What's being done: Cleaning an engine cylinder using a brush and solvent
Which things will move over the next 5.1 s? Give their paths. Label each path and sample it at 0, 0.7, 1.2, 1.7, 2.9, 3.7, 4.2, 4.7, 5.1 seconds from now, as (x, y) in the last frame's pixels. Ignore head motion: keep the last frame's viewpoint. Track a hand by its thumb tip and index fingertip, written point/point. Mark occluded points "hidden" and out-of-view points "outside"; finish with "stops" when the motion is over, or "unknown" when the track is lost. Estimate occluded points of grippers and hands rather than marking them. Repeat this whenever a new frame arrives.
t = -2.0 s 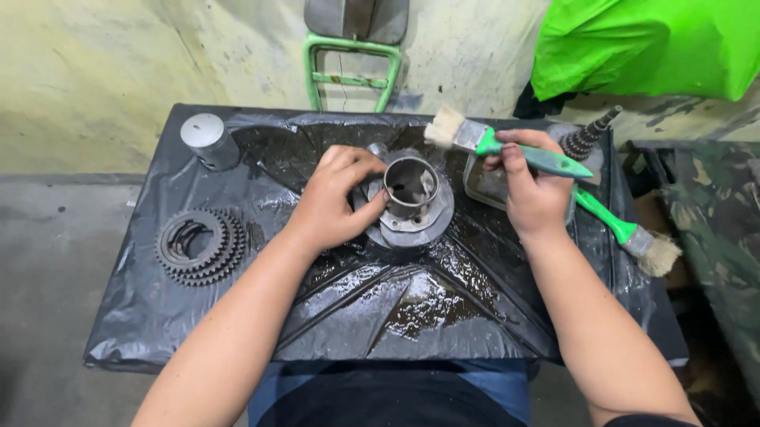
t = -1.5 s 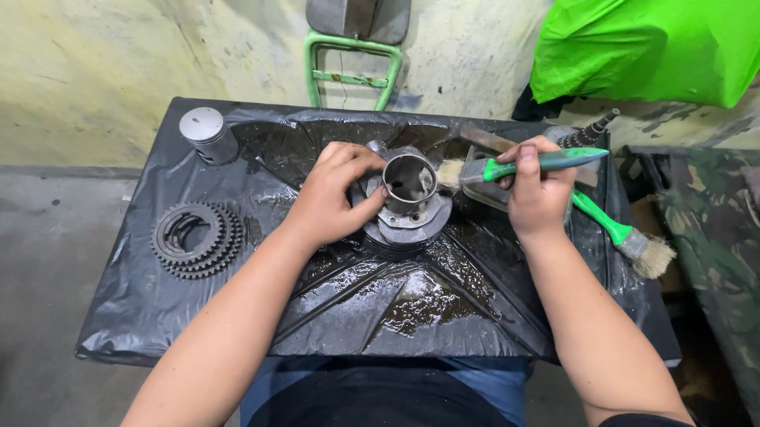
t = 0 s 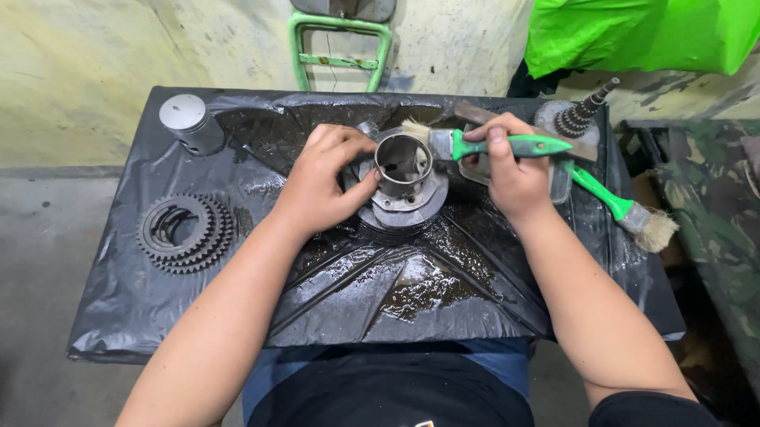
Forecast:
green-handled paintbrush: (477, 145) (457, 147) (489, 143) (508, 161) (505, 116) (490, 147) (521, 138) (476, 155) (493, 165)
right hand: (500, 125)/(477, 139) (467, 138)/(453, 143) (509, 129)/(482, 139) (526, 127)/(499, 159) (527, 103)/(505, 109) (527, 110)/(478, 128) (567, 104)/(510, 122) (505, 133)/(470, 146) (533, 133)/(494, 155)

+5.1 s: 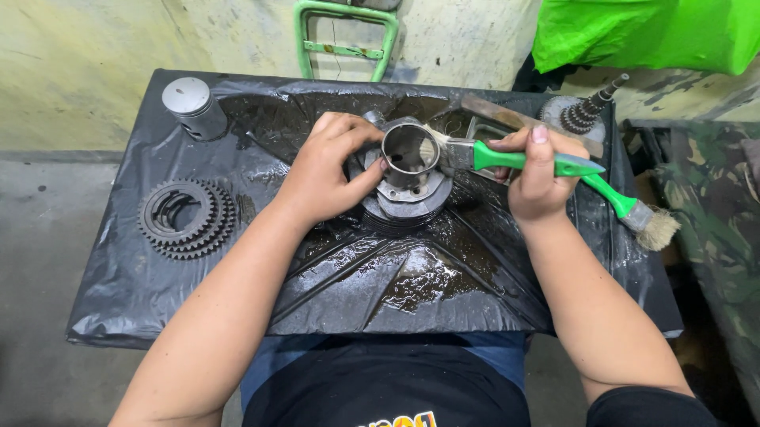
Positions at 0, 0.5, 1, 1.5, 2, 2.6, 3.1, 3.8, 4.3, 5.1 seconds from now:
green-handled paintbrush: (501, 158) (517, 159) (508, 104) (474, 135) (488, 151) (519, 153) (481, 146) (512, 154) (528, 149) (498, 127)
right hand: (543, 126)/(502, 147) (556, 122)/(519, 154) (525, 99)/(510, 100) (486, 135)/(474, 128) (530, 134)/(497, 151) (575, 130)/(531, 149) (498, 144)/(477, 144) (581, 139)/(512, 148) (615, 122)/(535, 144) (570, 114)/(503, 107)

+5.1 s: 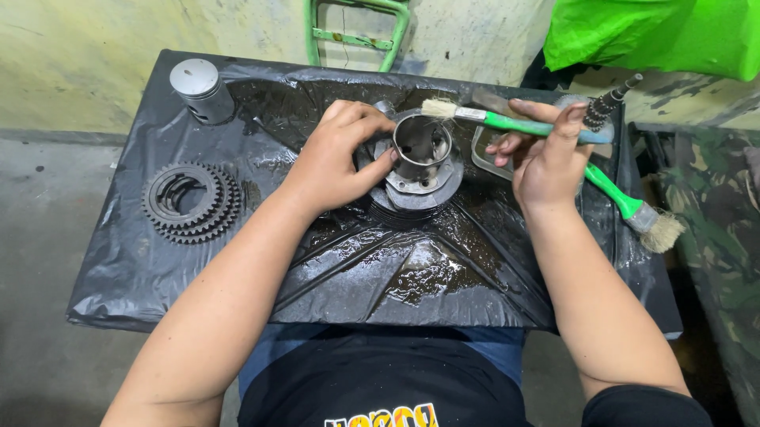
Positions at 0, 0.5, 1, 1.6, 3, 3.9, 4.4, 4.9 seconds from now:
green-handled paintbrush: (511, 122) (509, 128) (532, 122) (510, 98) (524, 124) (543, 90) (541, 121) (535, 127)
right hand: (585, 111)/(516, 102) (579, 101)/(509, 115) (597, 77)/(541, 117) (552, 93)/(528, 90) (562, 86)/(532, 108) (595, 81)/(571, 84) (551, 115)/(551, 118) (545, 121)/(545, 121)

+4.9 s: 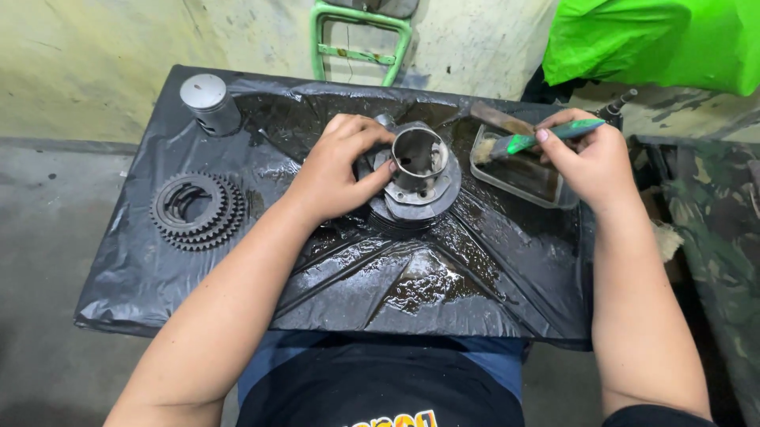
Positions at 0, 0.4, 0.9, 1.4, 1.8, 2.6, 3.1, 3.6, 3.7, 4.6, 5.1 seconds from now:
green-handled paintbrush: (532, 139) (546, 140) (577, 135) (524, 178) (519, 173) (518, 174) (506, 190) (502, 200) (501, 207) (494, 198) (516, 171)
right hand: (542, 133)/(542, 133) (553, 126)/(546, 132) (626, 103)/(576, 130) (553, 163)/(527, 172) (535, 156)/(520, 172) (536, 158)/(520, 175) (513, 182)/(500, 194) (518, 186)/(500, 204) (517, 183)/(495, 201) (495, 201)/(500, 215) (545, 149)/(520, 165)

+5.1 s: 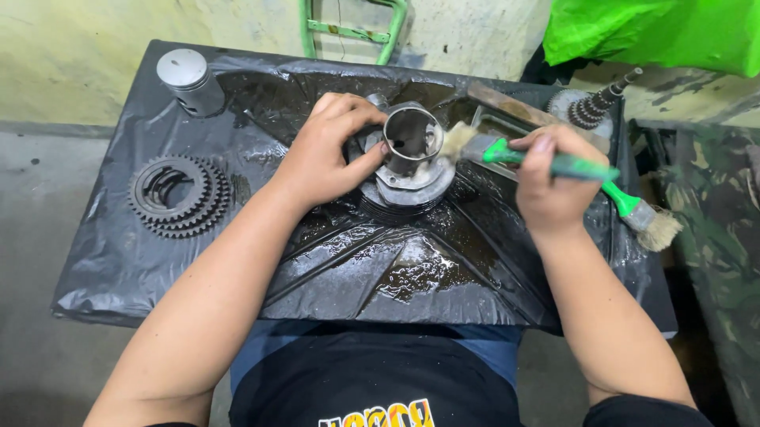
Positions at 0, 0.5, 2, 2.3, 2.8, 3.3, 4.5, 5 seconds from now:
green-handled paintbrush: (515, 155) (496, 171) (505, 185) (475, 188) (524, 145) (496, 189) (482, 182) (484, 168)
right hand: (546, 132)/(519, 150) (529, 133)/(498, 159) (529, 169)/(504, 183) (494, 167)/(472, 183) (558, 122)/(527, 142) (519, 170)/(495, 184) (509, 180)/(484, 171) (488, 181)/(483, 169)

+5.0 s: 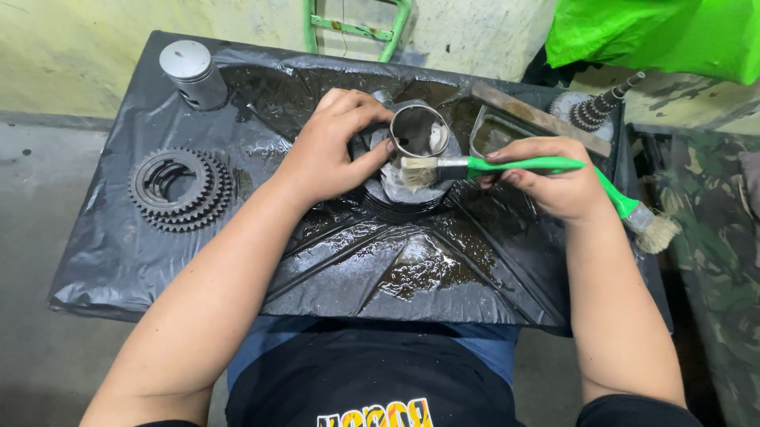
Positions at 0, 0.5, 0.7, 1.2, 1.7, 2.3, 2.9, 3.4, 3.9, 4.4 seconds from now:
green-handled paintbrush: (487, 167) (505, 160) (518, 151) (539, 132) (510, 163) (497, 165) (509, 161) (537, 148) (499, 166) (481, 183)
right hand: (491, 181)/(487, 169) (511, 170)/(506, 159) (535, 160)/(523, 144) (563, 144)/(550, 128) (539, 178)/(527, 152) (509, 178)/(507, 164) (526, 175)/(520, 156) (556, 157)/(554, 142) (515, 170)/(505, 162) (506, 189)/(488, 172)

